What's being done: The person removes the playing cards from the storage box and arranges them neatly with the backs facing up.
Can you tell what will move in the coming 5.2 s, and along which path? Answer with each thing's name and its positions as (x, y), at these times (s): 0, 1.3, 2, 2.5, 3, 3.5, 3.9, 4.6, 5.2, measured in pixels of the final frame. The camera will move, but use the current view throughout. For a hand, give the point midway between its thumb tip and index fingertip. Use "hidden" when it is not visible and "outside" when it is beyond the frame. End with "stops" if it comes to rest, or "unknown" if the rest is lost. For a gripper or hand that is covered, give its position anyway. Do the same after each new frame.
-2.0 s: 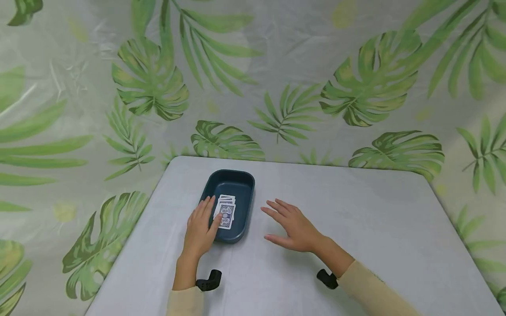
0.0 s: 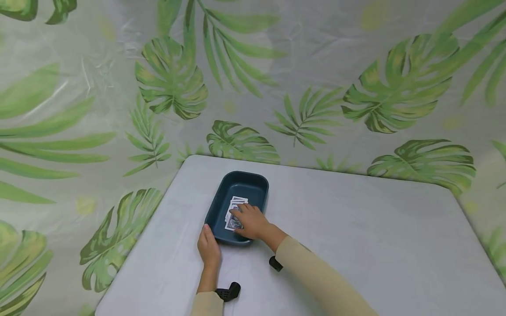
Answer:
blue-backed playing card: (236, 219) (236, 216) (234, 215) (249, 201) (277, 203) (286, 216) (289, 222) stops
right hand: (236, 219) (234, 220) (231, 215) (247, 207) (275, 208) (283, 220) (286, 226) (285, 226) unknown

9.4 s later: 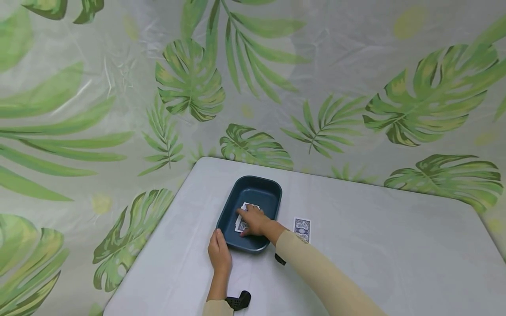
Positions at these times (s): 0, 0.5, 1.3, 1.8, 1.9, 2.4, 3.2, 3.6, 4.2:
blue-backed playing card: (245, 220) (245, 220) (245, 212) (283, 211) (290, 214) (321, 226) (329, 235) stops
right hand: (241, 222) (242, 221) (241, 215) (278, 218) (286, 221) (316, 232) (325, 240) stops

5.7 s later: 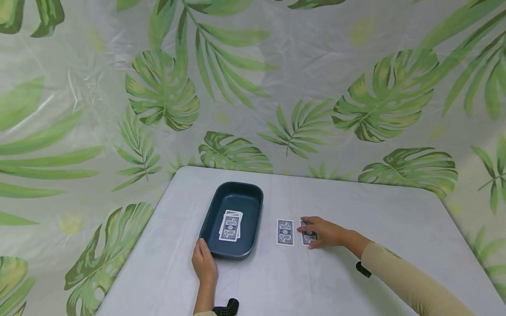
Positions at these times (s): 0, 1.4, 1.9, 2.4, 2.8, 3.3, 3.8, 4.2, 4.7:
blue-backed playing card: (230, 228) (230, 228) (230, 228) (228, 228) (228, 228) (227, 227) (227, 227) (227, 227) (229, 211)
right hand: (306, 238) (252, 209) (231, 222) (225, 229) stops

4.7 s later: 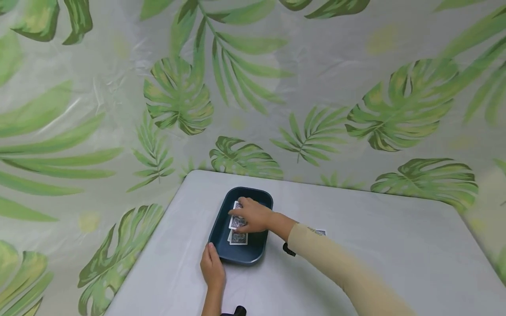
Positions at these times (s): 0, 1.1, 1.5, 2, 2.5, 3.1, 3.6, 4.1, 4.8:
blue-backed playing card: (239, 216) (314, 225) (331, 230) (343, 237) (347, 241) stops
right hand: (236, 221) (309, 231) (326, 237) (339, 242) (342, 247) stops

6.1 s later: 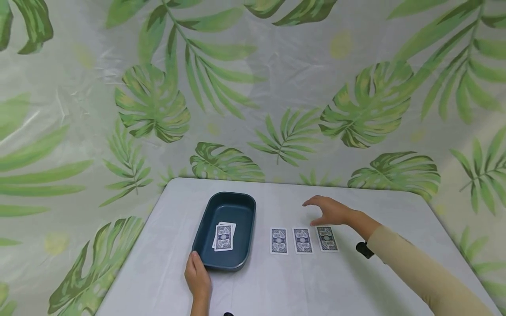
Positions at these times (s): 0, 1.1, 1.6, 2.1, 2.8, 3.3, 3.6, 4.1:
right hand: (308, 215) (233, 217) (224, 233) (218, 242) (219, 244) (219, 241) stops

